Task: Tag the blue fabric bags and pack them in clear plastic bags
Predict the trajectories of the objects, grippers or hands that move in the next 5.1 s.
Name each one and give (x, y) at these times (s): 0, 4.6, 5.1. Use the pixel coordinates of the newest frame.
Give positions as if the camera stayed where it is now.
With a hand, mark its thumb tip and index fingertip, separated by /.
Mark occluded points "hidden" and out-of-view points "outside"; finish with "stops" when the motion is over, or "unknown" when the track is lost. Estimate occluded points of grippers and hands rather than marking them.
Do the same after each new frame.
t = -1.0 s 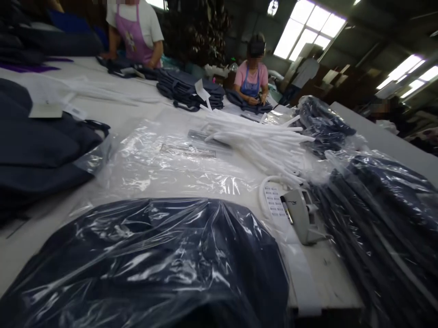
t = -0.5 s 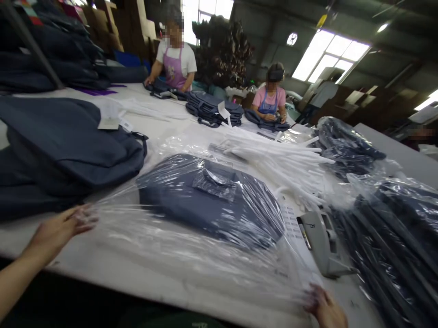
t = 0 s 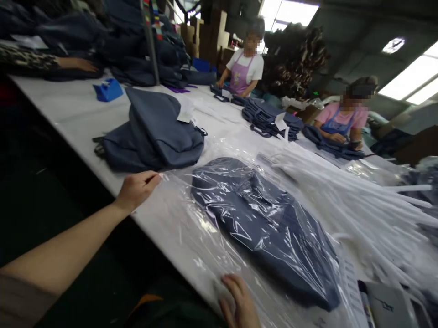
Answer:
blue fabric bag: (260, 223) (235, 200) (241, 204)
clear plastic bag: (243, 237) (214, 217) (220, 224)

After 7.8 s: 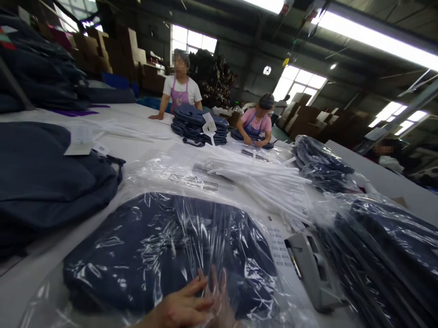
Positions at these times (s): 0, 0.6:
left hand: outside/(222, 320) (204, 288)/(213, 255)
right hand: (195, 302)/(184, 292) (194, 296)/(186, 283)

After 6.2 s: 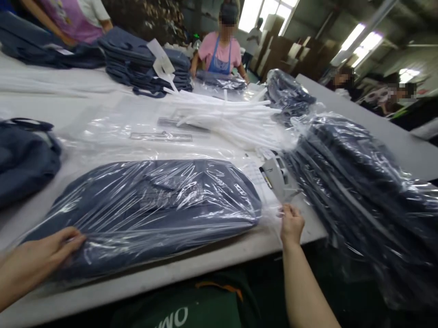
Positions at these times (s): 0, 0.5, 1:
blue fabric bag: (151, 211) (152, 214) (167, 207)
clear plastic bag: (154, 217) (155, 219) (168, 213)
right hand: (285, 203)/(282, 206) (273, 196)/(276, 199) (190, 239)/(180, 223)

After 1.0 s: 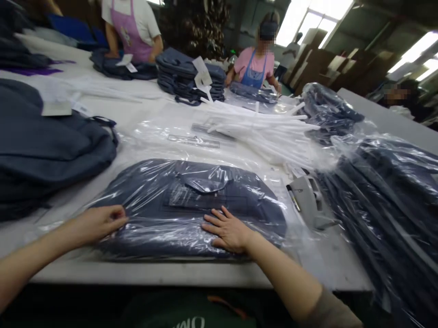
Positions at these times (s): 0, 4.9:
right hand: (209, 246)/(200, 226) (331, 203)/(334, 203)

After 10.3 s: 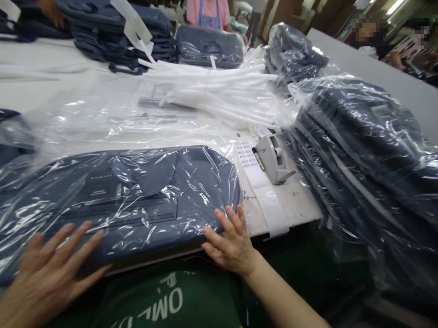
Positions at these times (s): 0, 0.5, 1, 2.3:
blue fabric bag: (120, 205) (114, 205) (162, 179) (162, 179)
clear plastic bag: (120, 208) (117, 207) (166, 183) (166, 183)
right hand: (206, 241)/(202, 228) (187, 235)/(179, 225) (262, 201)/(260, 200) (273, 180)/(267, 178)

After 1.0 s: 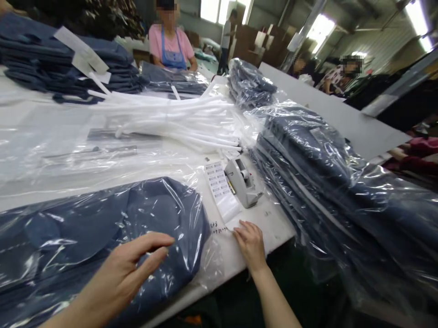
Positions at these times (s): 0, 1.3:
barcode sticker sheet: (221, 190) (226, 203)
left hand: (183, 245)/(184, 240) (223, 198)/(232, 200)
right hand: (236, 230)/(234, 228) (240, 211)/(233, 210)

